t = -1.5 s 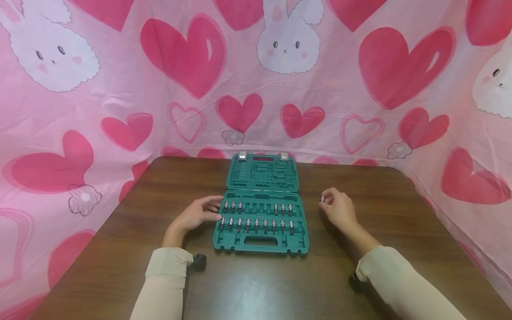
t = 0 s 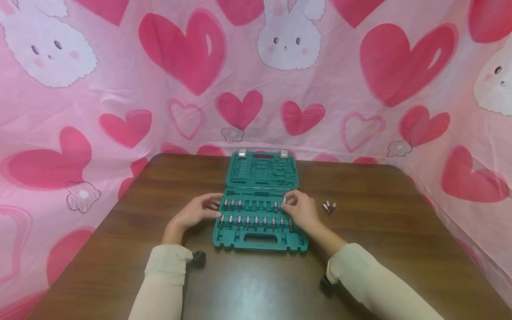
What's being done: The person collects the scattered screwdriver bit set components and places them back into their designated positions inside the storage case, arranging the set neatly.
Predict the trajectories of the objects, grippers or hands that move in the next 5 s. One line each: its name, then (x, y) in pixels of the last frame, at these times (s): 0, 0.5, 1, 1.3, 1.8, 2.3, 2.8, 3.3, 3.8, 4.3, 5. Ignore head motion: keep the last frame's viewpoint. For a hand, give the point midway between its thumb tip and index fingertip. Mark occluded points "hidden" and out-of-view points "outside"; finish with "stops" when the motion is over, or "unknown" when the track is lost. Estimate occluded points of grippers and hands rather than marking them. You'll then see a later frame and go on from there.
silver screwdriver bit socket: (284, 201) (276, 202) (269, 203) (269, 201) (268, 205) stops
right hand: (283, 204) (273, 205) (268, 204) (267, 204) (267, 202) (267, 203) (268, 201) (273, 200) (291, 197) (314, 197) (327, 202)

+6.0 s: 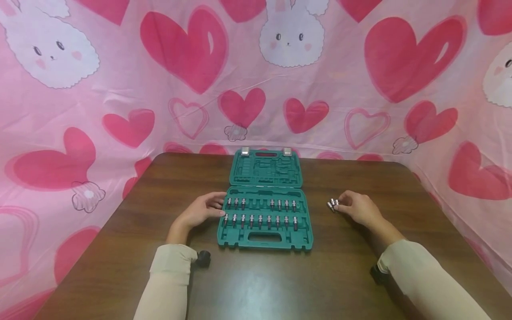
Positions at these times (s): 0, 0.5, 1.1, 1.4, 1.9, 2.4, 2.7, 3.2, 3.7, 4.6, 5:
silver screwdriver bit socket: (337, 204) (336, 203) (338, 204) (336, 202) (328, 194) (315, 190) (303, 190) (290, 194) (284, 195) (275, 196) (270, 197)
right hand: (340, 206) (337, 205) (339, 206) (338, 205) (329, 197) (314, 192) (303, 192) (290, 196) (283, 197) (274, 198) (269, 199)

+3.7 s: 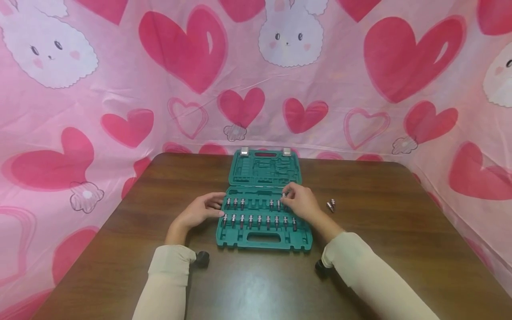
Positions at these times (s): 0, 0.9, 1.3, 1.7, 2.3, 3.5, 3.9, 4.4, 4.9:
silver screwdriver bit socket: (283, 196) (274, 196) (270, 197) (266, 199) (263, 199) (264, 204) stops
right hand: (283, 198) (273, 198) (268, 199) (264, 202) (261, 201) (263, 201) (263, 201) (263, 201) (267, 198)

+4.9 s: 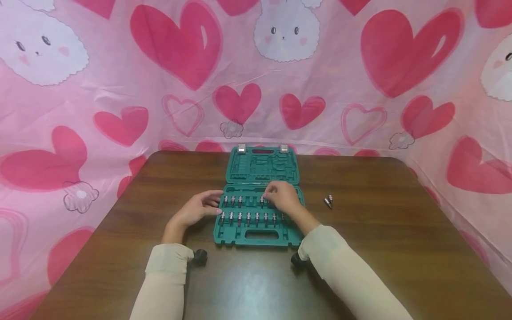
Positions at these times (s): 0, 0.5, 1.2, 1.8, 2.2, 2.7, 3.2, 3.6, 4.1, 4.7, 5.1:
silver screwdriver bit socket: (330, 199) (330, 199) (330, 199) (330, 199) (330, 199) (330, 199) (333, 199) (332, 198) (331, 196) (327, 191) (318, 187)
right hand: (264, 195) (279, 191) (303, 195) (322, 195) (327, 197) (332, 198) (334, 201) (333, 200) (333, 198) (328, 193) (318, 188)

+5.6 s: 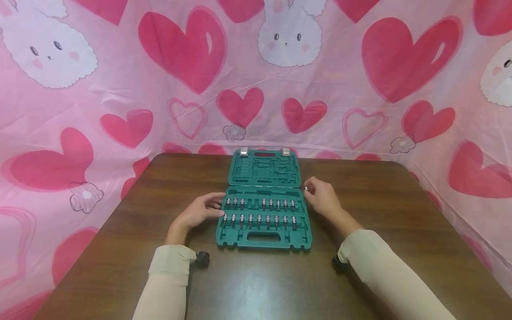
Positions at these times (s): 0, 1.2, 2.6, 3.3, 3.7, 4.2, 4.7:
silver screwdriver bit socket: (306, 188) (279, 191) (261, 195) (257, 200) stops
right hand: (305, 189) (278, 192) (259, 196) (256, 199) stops

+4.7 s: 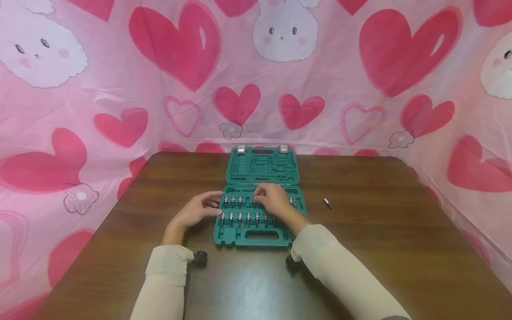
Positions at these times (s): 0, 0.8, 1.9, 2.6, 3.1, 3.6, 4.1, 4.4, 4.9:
silver screwdriver bit socket: (327, 203) (327, 203) (327, 203) (327, 203) (327, 203) (327, 202) (326, 198) (323, 195) (305, 192)
right hand: (253, 199) (270, 202) (302, 203) (319, 200) (324, 203) (324, 204) (327, 200) (321, 196) (304, 193)

